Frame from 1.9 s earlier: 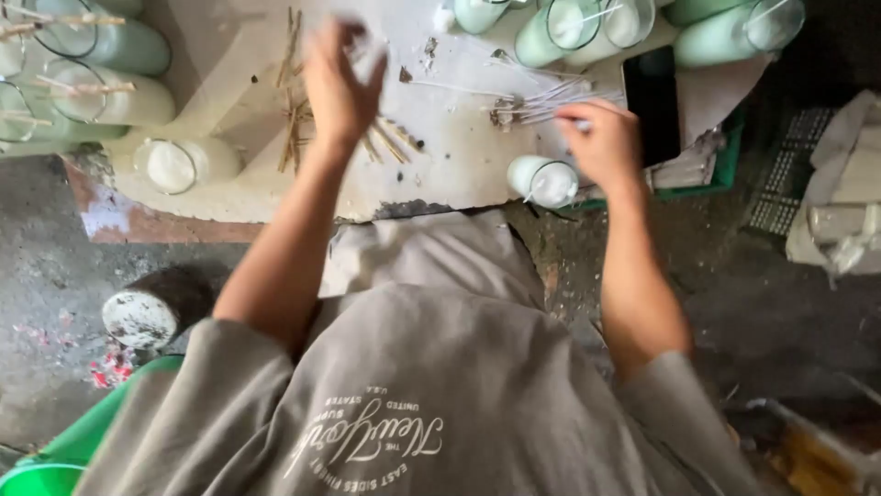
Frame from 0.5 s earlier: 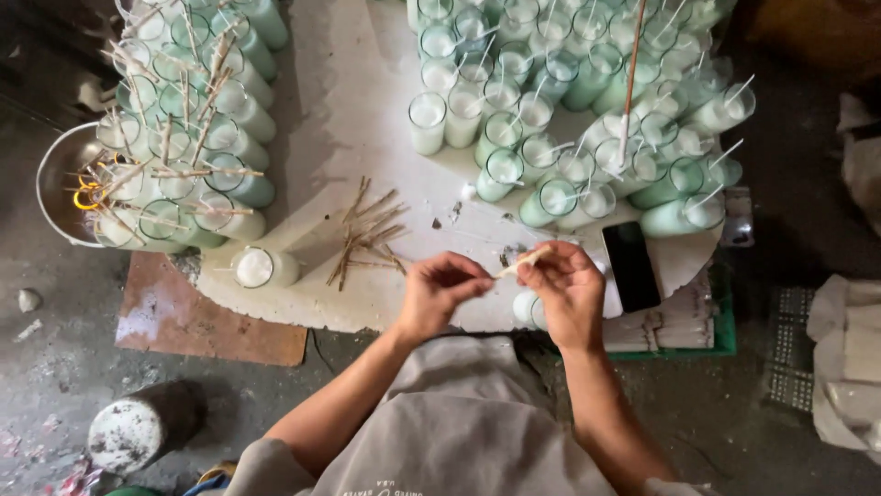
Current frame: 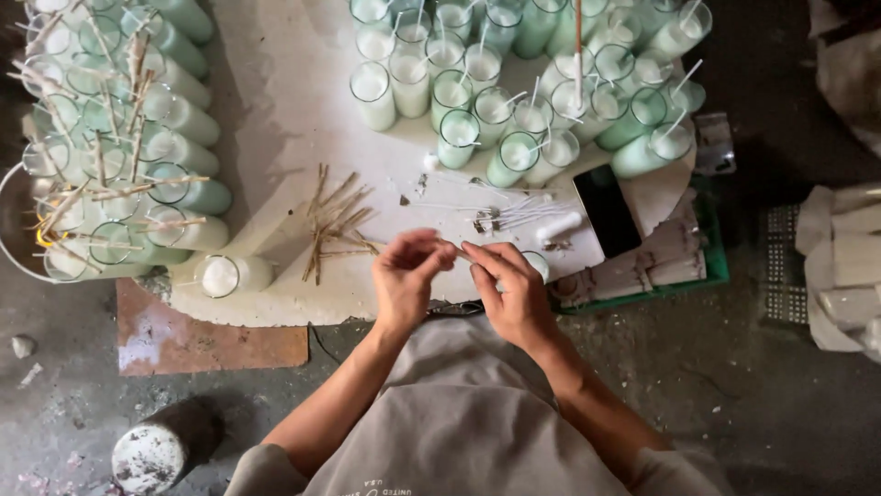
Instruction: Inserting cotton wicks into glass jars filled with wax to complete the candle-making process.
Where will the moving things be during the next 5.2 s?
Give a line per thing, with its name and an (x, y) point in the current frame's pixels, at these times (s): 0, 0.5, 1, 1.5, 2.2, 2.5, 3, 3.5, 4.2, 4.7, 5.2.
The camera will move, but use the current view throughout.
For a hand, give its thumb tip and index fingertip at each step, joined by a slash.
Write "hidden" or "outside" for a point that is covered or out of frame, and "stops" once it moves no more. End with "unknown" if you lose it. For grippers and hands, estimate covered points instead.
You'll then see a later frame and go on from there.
pale wax-filled glass jar: (533, 266) (533, 266) (533, 266) (533, 266) (533, 266) (517, 264) (312, 317) (166, 289) (179, 273) stops
white wax-filled glass jar: (234, 276) (234, 276) (234, 276) (234, 276) (234, 276) (234, 276) (234, 276) (231, 269) (319, 297) (340, 299) (340, 299)
split wooden wick-holder stick: (458, 251) (509, 236) (581, 279) (520, 251) (527, 254) (524, 263) (313, 316) (164, 282) (165, 261) stops
left hand: (456, 249)/(440, 235) (501, 239)/(500, 220) (502, 277)/(508, 273) (509, 252)/(507, 249) (512, 253)/(515, 247) (489, 277)/(480, 241) (329, 338)/(286, 297) (188, 295)/(140, 277) (180, 286)/(147, 292) (311, 297)/(307, 289) (300, 293)/(295, 287)
right hand: (476, 261)/(463, 245) (527, 251)/(518, 243) (591, 295)/(591, 285) (533, 269)/(526, 259) (537, 260)/(536, 259) (507, 286)/(531, 236) (312, 319)/(300, 238) (223, 296)/(214, 250) (307, 319)/(292, 275) (359, 293)/(354, 251) (361, 240)/(359, 232)

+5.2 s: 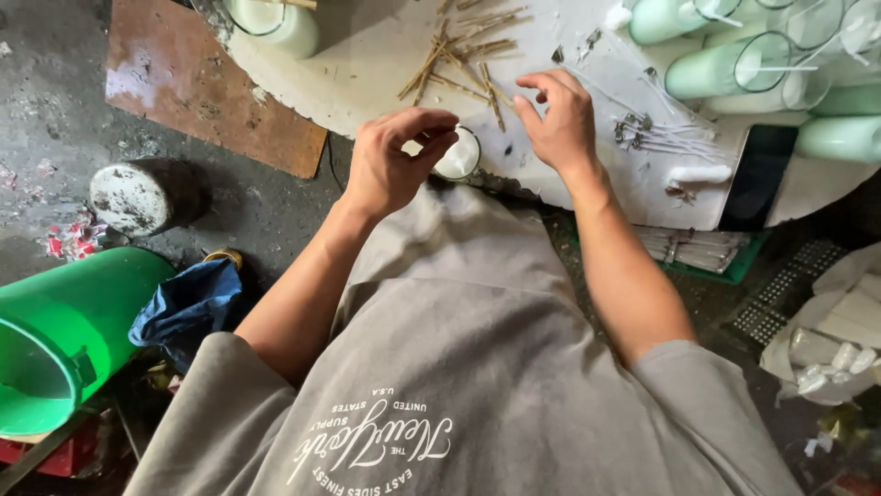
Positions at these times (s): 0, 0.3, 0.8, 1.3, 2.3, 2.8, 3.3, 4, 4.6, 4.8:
white wax-filled glass jar: (456, 153) (456, 153) (456, 153) (456, 153) (456, 153) (456, 153) (377, 135) (197, 28) (202, 16) (202, 16)
split wooden wick-holder stick: hidden hidden (535, 48) (506, 70) (424, 147) (451, 155) (378, 124) (186, 9) stops
left hand: (457, 136)/(456, 126) (419, 122)/(419, 112) (438, 74)/(436, 64) (487, 69)/(494, 52) (430, 153)/(429, 139) (436, 150)/(413, 145) (407, 158)/(358, 116) (250, 56)/(160, 2) (544, 49)/outside outside
right hand: (517, 95)/(517, 83) (489, 63)/(482, 40) (536, 80)/(544, 74) (516, 110)/(513, 90) (437, 157)/(428, 148) (452, 162)/(453, 143) (574, 110)/(576, 110) (570, 104)/(570, 104) (547, 161)/(560, 128) (551, 166)/(561, 137)

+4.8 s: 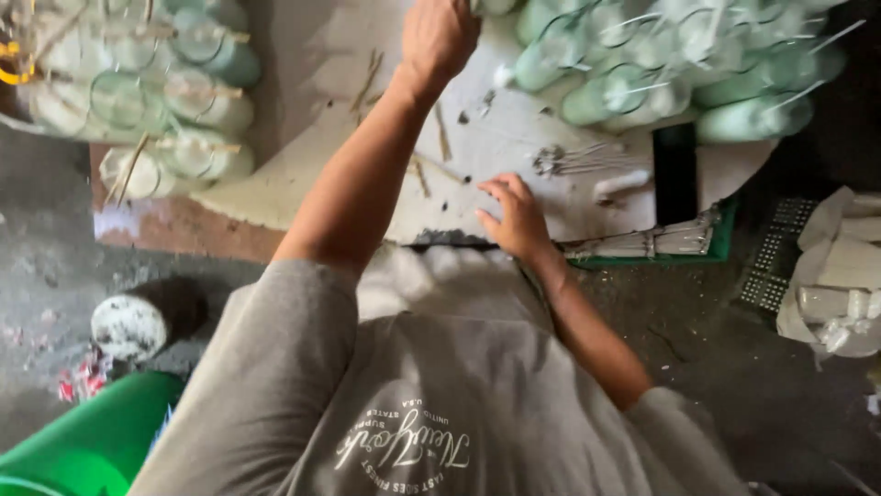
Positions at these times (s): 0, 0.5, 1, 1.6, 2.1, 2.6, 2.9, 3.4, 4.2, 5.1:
green wax-filled glass jar: (551, 52) (522, 58) (387, 206) (387, 206) (387, 206) (387, 206) (387, 206) (387, 206) (387, 206) (274, 217)
split wooden wick-holder stick: hidden hidden hidden (423, 211) (375, 209) (381, 213) (360, 214) (367, 219) (348, 206) (252, 227)
left hand: (465, 16)/(459, 15) (511, 85)/(494, 77) (375, 238)/(378, 226) (425, 197)/(411, 183) (388, 202)/(377, 178) (371, 191)/(367, 190) (371, 199)/(359, 190) (358, 202)/(357, 192) (372, 197)/(369, 188) (306, 227)/(251, 203)
right hand: (480, 212)/(480, 186) (503, 202)/(503, 184) (437, 180)/(442, 172) (449, 216)/(459, 210) (411, 204)/(403, 202) (414, 208)/(407, 205) (391, 213)/(385, 210) (399, 214)/(389, 208) (373, 207)/(367, 204) (440, 168)/(445, 169)

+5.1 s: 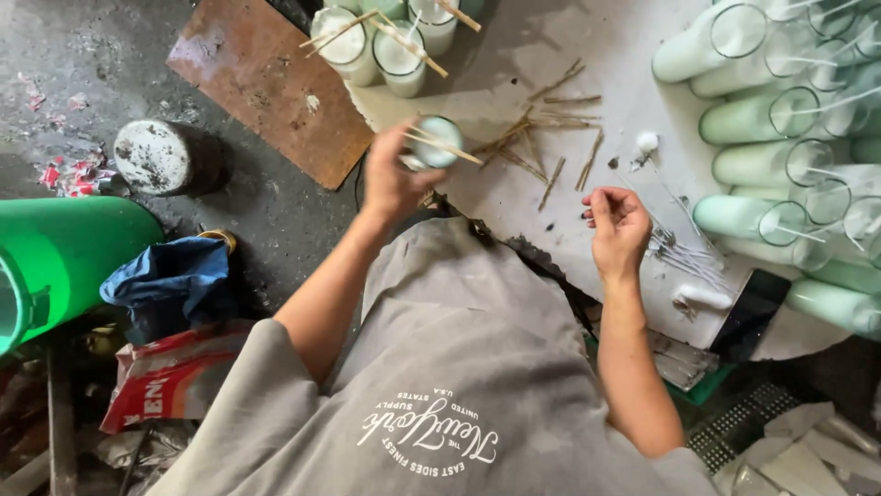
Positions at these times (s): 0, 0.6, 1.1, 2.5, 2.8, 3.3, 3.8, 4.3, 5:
green wax-filled glass jar: (432, 145) (358, 95) stops
split wooden wick-holder stick: (442, 145) (362, 92) hidden (359, 86) stops
split wooden wick-holder stick: (551, 183) (551, 183) hidden (622, 226) (608, 196) (618, 231) (572, 202) (569, 200) (575, 213)
left hand: (447, 169)/(421, 120) (377, 120)/(336, 82) (437, 169)/(418, 169) (632, 208)/(633, 195) (605, 196)/(608, 179) (593, 201)/(586, 198) (571, 188)/(571, 184) (551, 195)/(555, 185) (550, 188)/(532, 175)
right hand: (598, 191)/(598, 194) (570, 180)/(571, 180) (542, 166)/(539, 167) (632, 246)/(637, 235) (618, 219)/(614, 207) (632, 245)/(625, 234) (591, 221)/(584, 209) (565, 204)/(576, 195) (569, 218)/(596, 188)

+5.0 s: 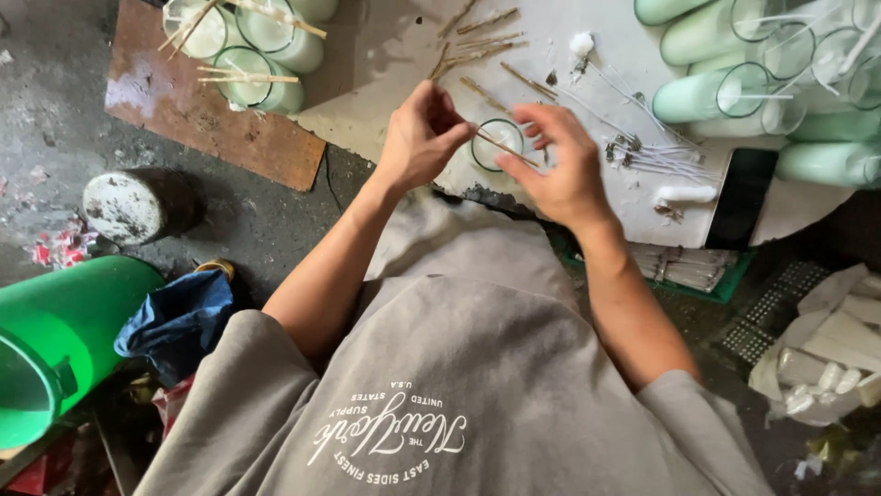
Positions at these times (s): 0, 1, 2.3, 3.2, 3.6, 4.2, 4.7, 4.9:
white wax-filled glass jar: (497, 146) (351, 48) (354, 2) stops
white wax-filled glass jar: hidden outside outside (548, 157) stops
split wooden wick-holder stick: (505, 147) (345, 35) outside stops
split wooden wick-holder stick: hidden hidden hidden (608, 118) (583, 156) (648, 159) (551, 134) (542, 148)
left hand: (474, 128)/(449, 119) (296, 170)/(286, 174) outside (499, 199)/(507, 194) (570, 159)/(565, 139) (571, 164)/(575, 157) (529, 141)/(527, 133) (523, 143)/(523, 134)
right hand: (498, 155)/(514, 114) (333, 83)/(349, 20) (487, 98)/(490, 95) (608, 137)/(618, 131) (583, 179)/(596, 171) (649, 177)/(641, 171) (555, 150)/(545, 148) (533, 153)/(538, 140)

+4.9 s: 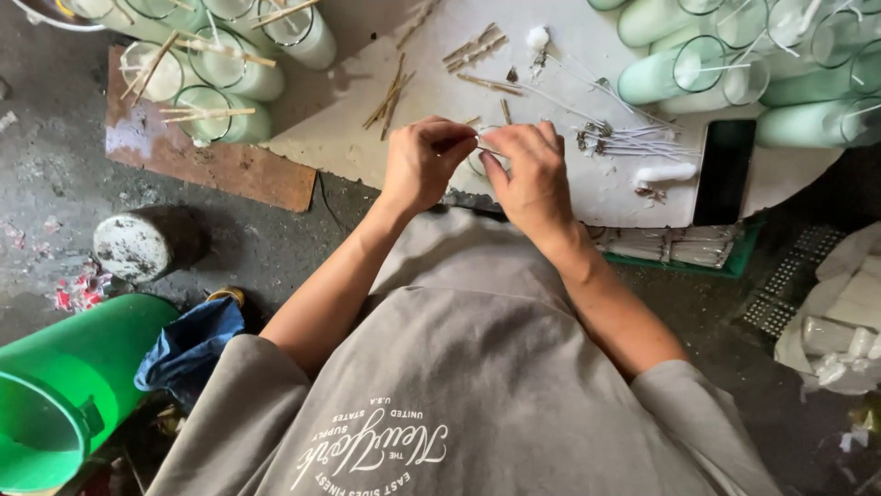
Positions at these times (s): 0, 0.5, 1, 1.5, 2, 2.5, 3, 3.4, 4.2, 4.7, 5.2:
white wax-filled glass jar: (485, 154) (485, 154) (419, 146) (287, 93) stops
split wooden wick-holder stick: (489, 147) (495, 152) (436, 141) (282, 84) stops
split wooden wick-holder stick: (450, 129) (450, 129) (450, 129) (450, 129) (477, 124) (505, 120) (531, 149) (506, 146) (456, 128) stops
left hand: (476, 143)/(475, 135) (472, 143)/(462, 135) (349, 164)/(337, 161) (283, 190)/(281, 195) (505, 97)/(503, 89) (516, 15)/(509, 11) (477, 175)/(461, 137) (492, 140)/(503, 125) (443, 116)/(441, 115) (437, 125)/(431, 116) (454, 182)/(407, 112)
right hand: (484, 153)/(484, 140) (496, 155)/(500, 139) (409, 169)/(424, 111) (287, 130)/(294, 67) (423, 138)/(419, 119) (486, 150)/(489, 147) (525, 156)/(536, 148) (513, 160)/(510, 155) (483, 141)/(469, 134) (440, 133)/(434, 116) (510, 112)/(516, 104)

